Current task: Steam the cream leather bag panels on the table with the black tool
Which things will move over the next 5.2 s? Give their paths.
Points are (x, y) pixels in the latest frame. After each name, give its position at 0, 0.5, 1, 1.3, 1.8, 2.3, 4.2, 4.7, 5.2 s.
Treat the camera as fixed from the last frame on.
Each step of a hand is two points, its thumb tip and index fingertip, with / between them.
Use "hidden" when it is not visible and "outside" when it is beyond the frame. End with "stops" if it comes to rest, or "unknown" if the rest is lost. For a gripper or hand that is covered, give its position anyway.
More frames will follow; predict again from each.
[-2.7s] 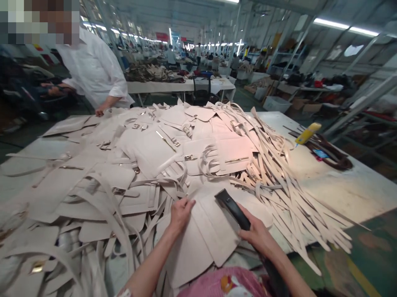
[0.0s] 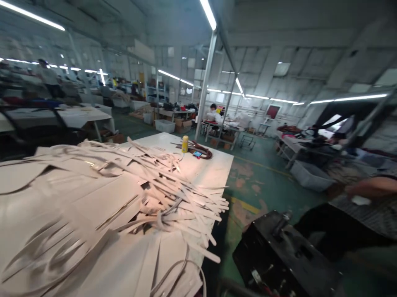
black handheld steam tool with hose: hidden hidden hidden (156, 274) (119, 270) outside hidden hidden outside

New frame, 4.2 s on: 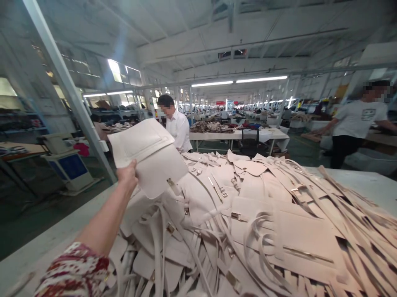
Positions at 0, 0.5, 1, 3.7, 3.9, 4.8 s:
cream leather bag panel: (149, 157) (170, 189) stops
left hand: (137, 156)/(132, 156) (230, 273)/(236, 272) outside unknown

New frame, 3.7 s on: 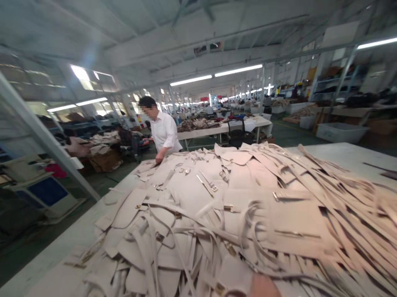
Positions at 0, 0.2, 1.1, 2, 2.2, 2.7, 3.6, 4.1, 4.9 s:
black handheld steam tool with hose: hidden outside outside outside outside outside outside (342, 287) outside

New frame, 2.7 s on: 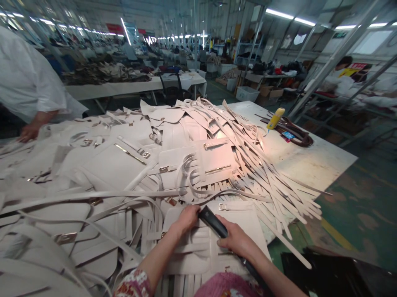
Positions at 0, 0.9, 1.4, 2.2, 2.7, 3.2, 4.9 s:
black handheld steam tool with hose: (213, 223) (251, 203) (238, 194) (272, 226) (255, 229) (252, 226) hidden
cream leather bag panel: (210, 243) (213, 236) (211, 236) (208, 236) (193, 234) (197, 233) (164, 229)
left hand: (198, 215)/(201, 216) (193, 229)/(194, 230) (191, 231)/(192, 232) (192, 227)/(191, 223) (180, 226)/(178, 220) (181, 228)/(180, 224) (165, 267)/(171, 264)
right hand: (225, 244)/(216, 217) (253, 213)/(250, 202) (242, 204)/(238, 196) (281, 245)/(276, 222) (262, 246)/(256, 221) (258, 243)/(252, 221) unknown

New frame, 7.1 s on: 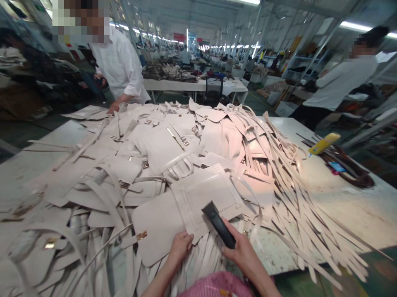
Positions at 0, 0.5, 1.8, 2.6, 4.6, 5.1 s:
black handheld steam tool with hose: (219, 224) (242, 212) (215, 206) (234, 248) hidden hidden
cream leather bag panel: (186, 213) (181, 215) (189, 217) (190, 209) (188, 217) (154, 202)
left hand: (194, 235)/(192, 243) (195, 236)/(190, 247) (191, 247)/(190, 224) (205, 223)/(210, 227) (177, 227)/(174, 218) (129, 179)/(130, 186)
right hand: (229, 250)/(223, 218) (246, 227)/(243, 207) (220, 226)/(218, 200) (238, 276)/(234, 242) unknown

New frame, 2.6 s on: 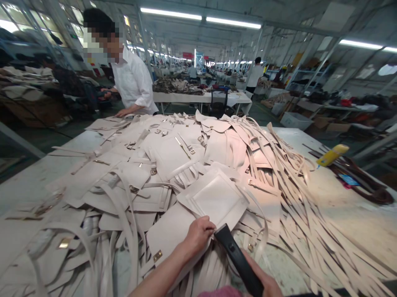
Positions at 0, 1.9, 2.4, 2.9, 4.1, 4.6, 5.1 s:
black handheld steam tool with hose: (239, 259) hidden hidden (266, 221) (286, 261) (275, 245) (253, 208)
cream leather bag panel: (195, 216) (193, 225) (164, 206) (153, 138) stops
cream leather bag panel with zipper and buckles: (261, 210) (261, 210) (261, 210) (261, 210) hidden (214, 227) (210, 233)
left hand: (210, 231)/(215, 236) (183, 234)/(180, 224) (144, 182)/(144, 189) (161, 168)/(161, 163) unknown

